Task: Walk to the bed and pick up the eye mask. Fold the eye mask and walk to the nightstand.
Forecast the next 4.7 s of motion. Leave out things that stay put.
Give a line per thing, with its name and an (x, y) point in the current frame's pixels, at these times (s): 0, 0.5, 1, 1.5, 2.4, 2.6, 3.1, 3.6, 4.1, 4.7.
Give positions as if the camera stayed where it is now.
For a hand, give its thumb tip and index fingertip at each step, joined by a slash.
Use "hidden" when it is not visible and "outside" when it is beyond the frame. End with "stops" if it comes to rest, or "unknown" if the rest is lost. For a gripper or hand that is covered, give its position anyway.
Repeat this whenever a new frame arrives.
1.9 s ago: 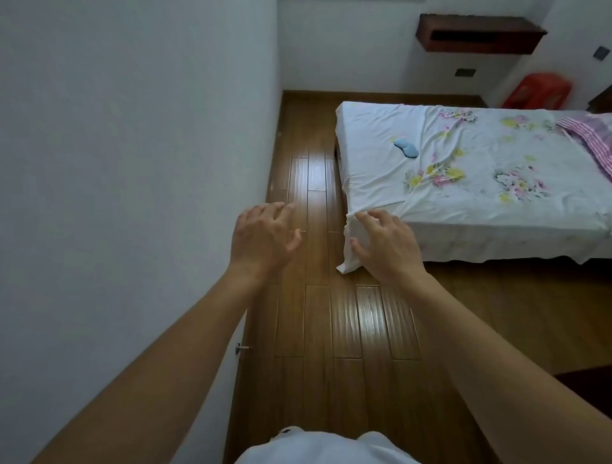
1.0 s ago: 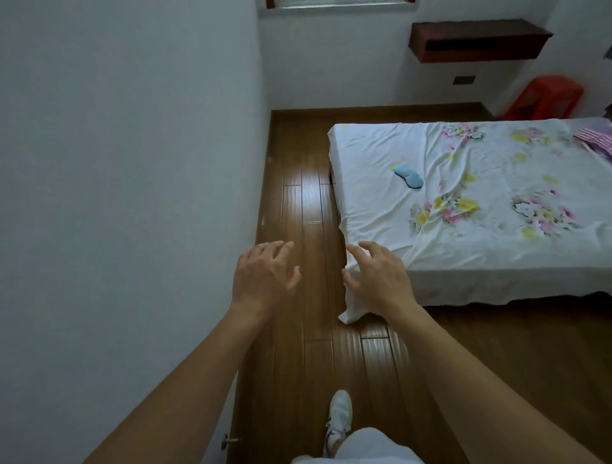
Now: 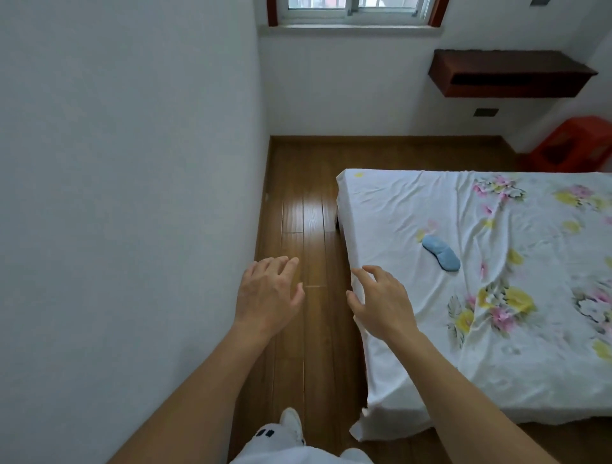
light blue eye mask with black lining: (442, 253) (442, 253) (442, 253) (442, 253) (442, 253) (442, 253) (444, 251) (446, 253) (453, 225) (472, 143)
left hand: (300, 285)/(292, 261) (296, 206)/(294, 192) (316, 148)/(316, 139) (380, 133)/(384, 128) (426, 195)/(436, 195) (423, 217)/(434, 217) (430, 251)/(442, 249) (435, 247)/(443, 247) (440, 223)/(440, 222) (463, 145)/(465, 149)
right hand: (348, 292)/(353, 269) (334, 217)/(342, 204) (342, 165)/(348, 158) (391, 156)/(401, 153) (443, 217)/(457, 220) (439, 240)/(451, 242) (435, 260)/(451, 257) (445, 264)/(448, 261) (469, 220)/(471, 224) (487, 138)/(494, 131)

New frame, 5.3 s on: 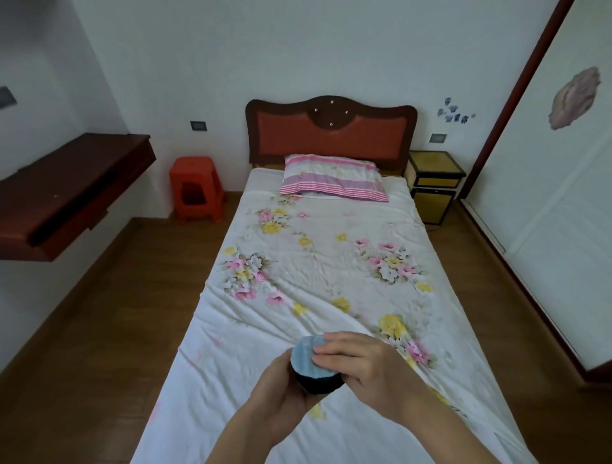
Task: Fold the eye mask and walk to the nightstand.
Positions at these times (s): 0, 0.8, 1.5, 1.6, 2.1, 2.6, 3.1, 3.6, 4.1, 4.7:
light blue eye mask with black lining: (315, 363) (341, 358) (380, 391) (392, 411) outside outside outside outside outside outside
left hand: (312, 351)/(334, 353) (351, 363)/(347, 358) (389, 403)/(381, 383) (407, 432)/(394, 404) outside outside unknown
right hand: (337, 366)/(316, 357) (377, 353)/(371, 348) (422, 401)/(415, 402) (435, 426)/(429, 425) outside outside unknown

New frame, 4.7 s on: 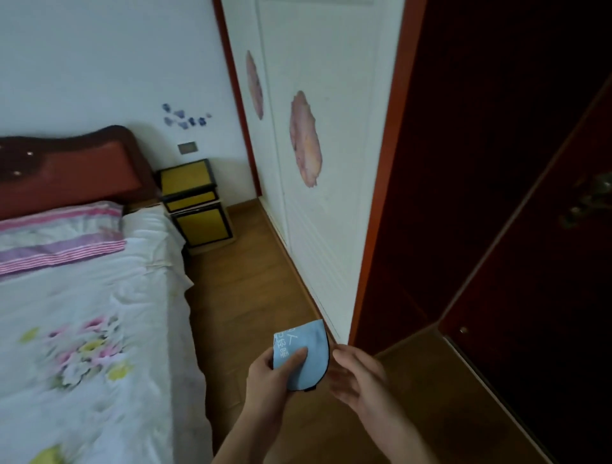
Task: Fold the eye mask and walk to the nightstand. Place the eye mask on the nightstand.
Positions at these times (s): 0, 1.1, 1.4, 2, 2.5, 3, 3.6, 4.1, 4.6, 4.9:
light blue eye mask with black lining: (301, 355) (160, 175) (147, 160) (156, 109) (154, 97) (129, 86) (138, 98) (160, 133) (162, 142) (160, 138)
left hand: (309, 356)/(301, 350) (191, 220)/(190, 226) (179, 210)/(178, 215) (174, 157)/(174, 160) (172, 142)/(172, 146) (152, 124)/(153, 127) (160, 142)/(160, 145) (176, 172)/(175, 175) (176, 181)/(170, 181) (181, 186)/(179, 182)
right hand: (329, 358)/(329, 352) (206, 216)/(208, 221) (192, 206)/(196, 211) (186, 151)/(186, 155) (183, 140)/(183, 144) (165, 123)/(167, 124) (176, 136)/(180, 137) (187, 172)/(189, 169) (190, 187)/(192, 180) (191, 187)/(193, 181)

